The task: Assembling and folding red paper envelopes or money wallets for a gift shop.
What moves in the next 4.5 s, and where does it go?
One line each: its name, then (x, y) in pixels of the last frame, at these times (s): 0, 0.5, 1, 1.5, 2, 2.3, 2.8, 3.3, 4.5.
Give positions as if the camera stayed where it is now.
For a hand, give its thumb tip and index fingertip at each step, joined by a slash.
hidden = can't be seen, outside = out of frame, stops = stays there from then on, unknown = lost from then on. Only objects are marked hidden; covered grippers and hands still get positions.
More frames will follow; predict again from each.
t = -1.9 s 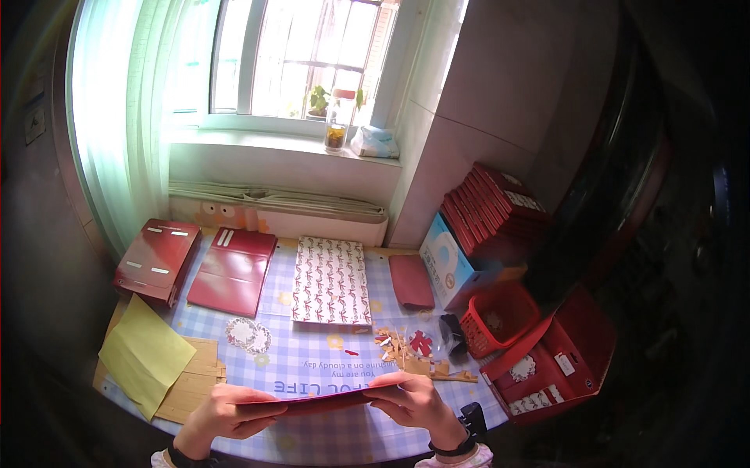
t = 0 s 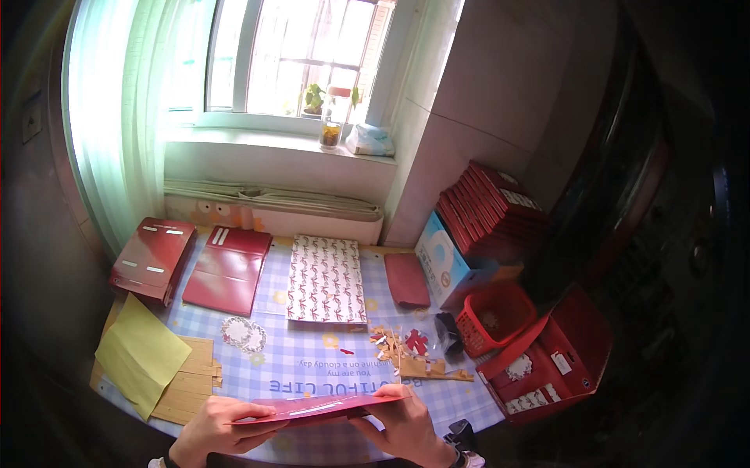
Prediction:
red money wallet pack with bow-patterned inserts: (319, 409) (320, 412) (321, 416) (321, 410) (322, 410) (323, 414) (323, 415) (323, 411) (303, 358)
left hand: (276, 432)/(276, 425) (275, 434)/(280, 429) (275, 441)/(271, 428) (279, 434)/(275, 425) (280, 433)/(288, 432) (279, 435)/(287, 432) (280, 438)/(276, 428) (275, 434)/(276, 428) (243, 361)/(243, 349)
right hand: (357, 421)/(368, 407) (362, 421)/(367, 398) (353, 418)/(391, 384) (366, 424)/(378, 404) (365, 411)/(373, 402) (364, 412)/(373, 405) (363, 414)/(372, 405) (378, 400)/(391, 392) (358, 345)/(354, 338)

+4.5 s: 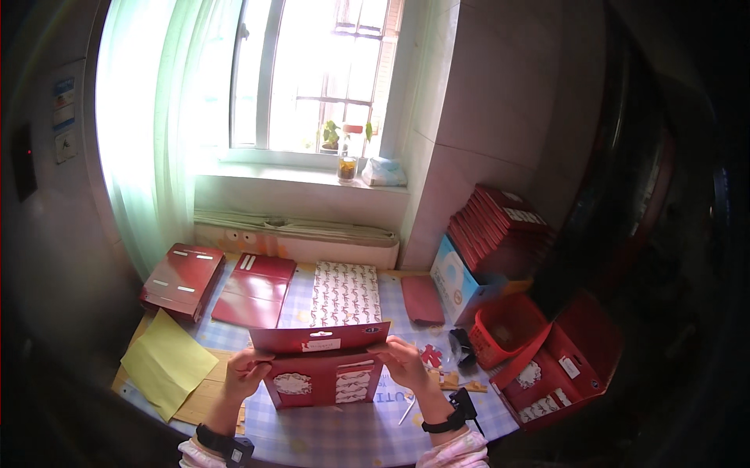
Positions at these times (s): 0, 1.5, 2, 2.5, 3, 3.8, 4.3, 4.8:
red money wallet pack with bow-patterned inserts: (322, 366) (324, 412) stops
left hand: (267, 369)/(268, 358) (340, 420)/(330, 383) (341, 425)/(328, 388) unknown
right hand: (373, 355)/(369, 348) (345, 396)/(340, 384) (352, 406)/(354, 398) stops

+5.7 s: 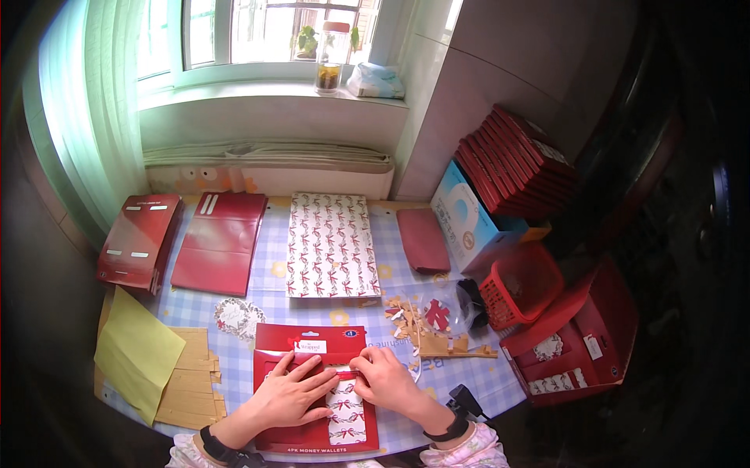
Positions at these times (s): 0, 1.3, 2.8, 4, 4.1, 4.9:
left hand: (333, 411)/(336, 380) (332, 407)/(334, 375) (325, 401)/(311, 355) (327, 426)/(316, 378) (327, 426)/(316, 378) (292, 398)/(272, 364)
right hand: (358, 379)/(354, 364) (346, 380)/(344, 369) (319, 393)/(324, 354) (318, 395)/(322, 353) (318, 396)/(321, 354) (366, 381)/(374, 356)

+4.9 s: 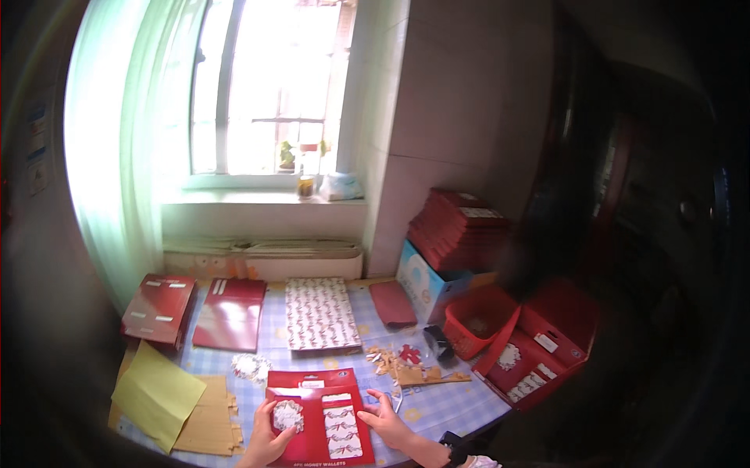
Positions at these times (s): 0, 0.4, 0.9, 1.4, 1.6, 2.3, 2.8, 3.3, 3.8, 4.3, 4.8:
red money wallet pack with bow-patterned inserts: (318, 418) (326, 391) (473, 195) (457, 198) (451, 199) (458, 200) stops
empty red money wallet sleeve with white tape tabs: (158, 308) (158, 308) (158, 308) (158, 308) (158, 308) (158, 308) (158, 308) (156, 306) (153, 301) (243, 320) (274, 344)
left hand: (297, 430)/(279, 405) (272, 423)/(263, 406) (269, 423)/(263, 410) (278, 432)/(273, 422) (278, 435)/(273, 425) (287, 426)/(275, 410) (218, 391)/(206, 374) (180, 341)/(168, 334) (162, 322)/(160, 320) (174, 292)/(175, 293) (201, 307)/(197, 306)
right hand: (358, 411)/(363, 393) (361, 382)/(349, 378) (491, 208)/(494, 209) (478, 195)/(479, 202) (474, 200)/(491, 208) (468, 210)/(484, 211) (309, 402)/(303, 380) (301, 419)/(296, 400) (304, 416)/(292, 405) (317, 353)/(323, 328) (341, 333)/(337, 321)

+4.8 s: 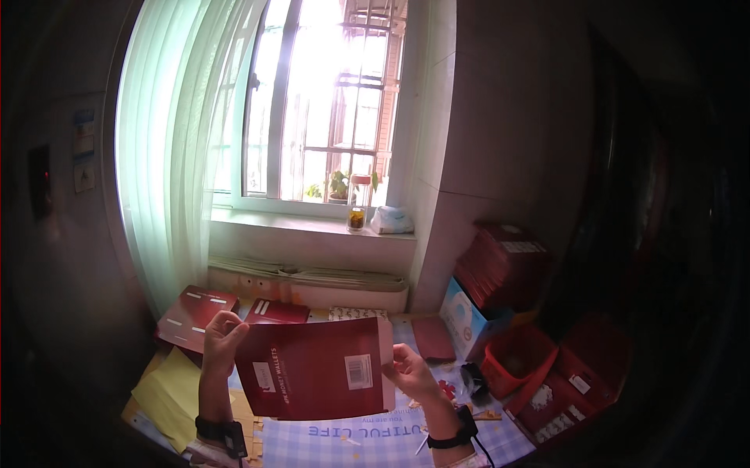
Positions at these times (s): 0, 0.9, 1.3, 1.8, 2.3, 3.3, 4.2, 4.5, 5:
empty red money wallet sleeve with white tape tabs: (314, 369) (344, 353) (350, 339) (353, 345) (353, 342) (354, 350) (346, 363) (340, 362) (340, 360)
left hand: (245, 324)/(240, 323) (265, 380)/(281, 376) (280, 381)/(293, 380) (318, 388)/(311, 386) (318, 418)/(327, 389) (325, 392)/(318, 376) (323, 391)/(317, 381) (318, 391)/(313, 381) (317, 386)/(310, 378)
right hand: (383, 365)/(379, 352) (399, 372)/(397, 363) (447, 342)/(441, 327) (361, 385)/(364, 371) (356, 390)/(354, 370) (350, 388)/(346, 375) (353, 390)/(357, 380) (363, 387)/(370, 377) (370, 381)/(372, 370)

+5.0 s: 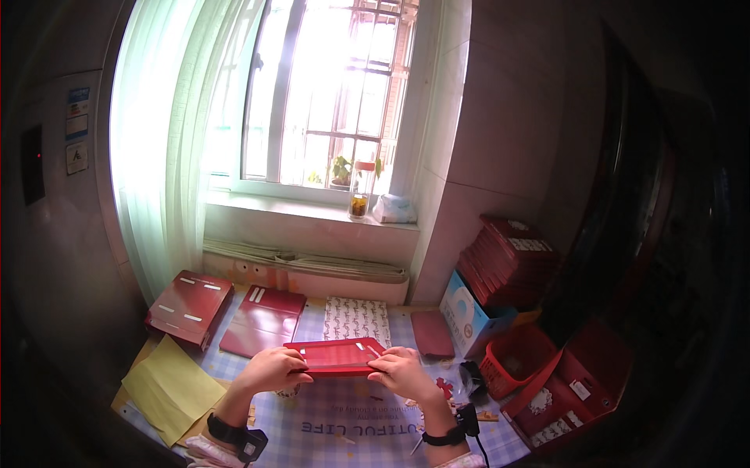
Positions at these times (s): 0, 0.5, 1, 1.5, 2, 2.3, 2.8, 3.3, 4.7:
empty red money wallet sleeve with white tape tabs: (336, 356) (337, 357) (348, 362) (339, 364) (341, 369) (339, 367) (329, 352) (333, 320) (351, 358)
left hand: (312, 381)/(305, 371) (316, 380)/(310, 374) (329, 386)/(325, 382) (311, 379)/(294, 376) (303, 373)/(278, 370) (310, 374)/(296, 366) (312, 370)/(313, 364) (276, 334)/(283, 327) (326, 367)/(333, 359)
right hand: (368, 377)/(369, 366) (360, 377)/(363, 369) (343, 384)/(339, 381) (379, 366)/(375, 365) (391, 359)/(389, 357) (377, 366)/(378, 365) (372, 370)/(380, 366) (376, 356)/(389, 326) (353, 372)/(349, 355)

